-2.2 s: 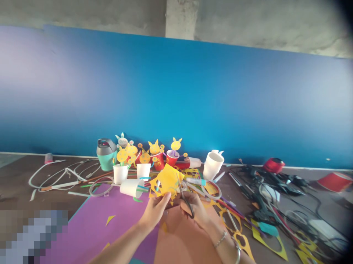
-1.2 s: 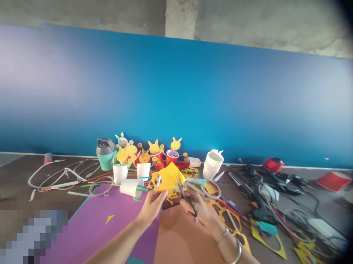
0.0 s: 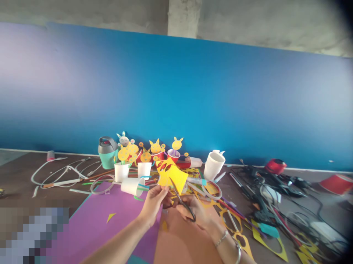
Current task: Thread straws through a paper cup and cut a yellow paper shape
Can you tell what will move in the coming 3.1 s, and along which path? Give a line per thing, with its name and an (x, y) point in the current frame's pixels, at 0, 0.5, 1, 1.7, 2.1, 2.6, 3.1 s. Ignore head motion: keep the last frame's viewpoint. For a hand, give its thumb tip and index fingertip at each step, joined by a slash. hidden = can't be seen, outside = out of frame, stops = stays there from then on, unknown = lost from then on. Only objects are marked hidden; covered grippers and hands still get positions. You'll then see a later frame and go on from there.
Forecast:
yellow paper sheet with cut-out holes: (173, 177) (173, 177) (173, 177) (175, 178) (176, 179) (178, 182) (179, 184)
right hand: (175, 207)/(183, 216) (173, 211)/(176, 215) (174, 211)/(176, 214) (174, 211)/(182, 215) (175, 210)/(180, 216) (175, 210)/(176, 205) (176, 210)/(177, 205)

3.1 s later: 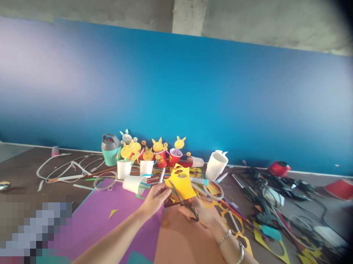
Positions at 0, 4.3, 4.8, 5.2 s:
yellow paper sheet with cut-out holes: (181, 183) (183, 193) stops

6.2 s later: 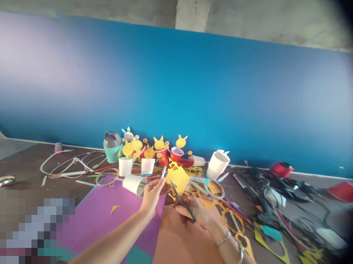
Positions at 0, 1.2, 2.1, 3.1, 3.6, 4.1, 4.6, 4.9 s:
dark-handled scissors: (181, 201) (181, 203) (182, 203) (185, 205) (196, 189) (192, 193) (187, 197) (187, 198)
yellow paper sheet with cut-out holes: (178, 177) (178, 177) (178, 177) (178, 177) (180, 182) (167, 177) (172, 179) (172, 179)
left hand: (167, 178)/(168, 181) (165, 177)/(160, 182) (165, 177)/(161, 183) (163, 175)/(160, 179) (172, 185)/(169, 184) (166, 179)/(163, 177) (172, 183)/(168, 174) (172, 184)/(170, 176)
right hand: (175, 209)/(176, 214) (176, 212)/(178, 215) (177, 212)/(183, 218) (182, 214)/(180, 213) (187, 187)/(186, 186) unknown

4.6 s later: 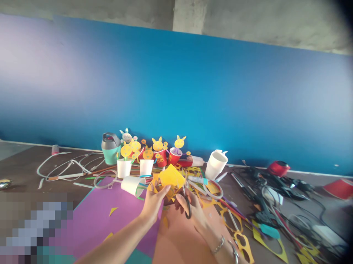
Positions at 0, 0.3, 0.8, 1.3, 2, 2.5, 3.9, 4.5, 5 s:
yellow paper sheet with cut-out holes: (170, 180) (170, 180) (171, 180) (170, 179) (168, 178) (167, 176) (164, 175) stops
left hand: (170, 184)/(167, 175) (171, 185)/(168, 176) (172, 185)/(170, 180) (170, 184)/(169, 177) (168, 182)/(165, 173) (167, 181)/(164, 172) (172, 185)/(174, 187) stops
right hand: (175, 195)/(176, 202) (176, 194)/(180, 205) (176, 193)/(182, 205) (177, 193)/(182, 205) (176, 196)/(183, 205) (177, 197)/(182, 205) (173, 198)/(174, 206) (171, 200)/(176, 208) (173, 200)/(174, 205)

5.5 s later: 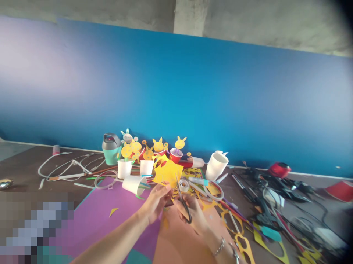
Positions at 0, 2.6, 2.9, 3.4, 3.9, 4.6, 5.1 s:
yellow paper sheet with cut-out holes: (168, 172) (179, 176) (180, 178) (182, 181) (182, 184) (184, 186) (184, 188)
left hand: (172, 185)/(172, 189) (174, 188)/(172, 194) (173, 188)/(171, 193) stops

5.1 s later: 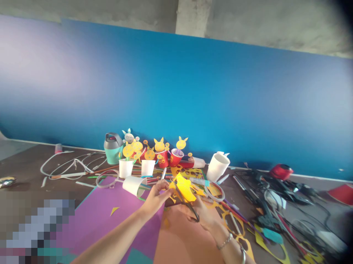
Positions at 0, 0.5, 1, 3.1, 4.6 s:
right hand: (179, 206)/(178, 197) (181, 207)/(183, 203) (178, 208)/(185, 208) (179, 208)/(186, 206) (178, 210)/(189, 207)

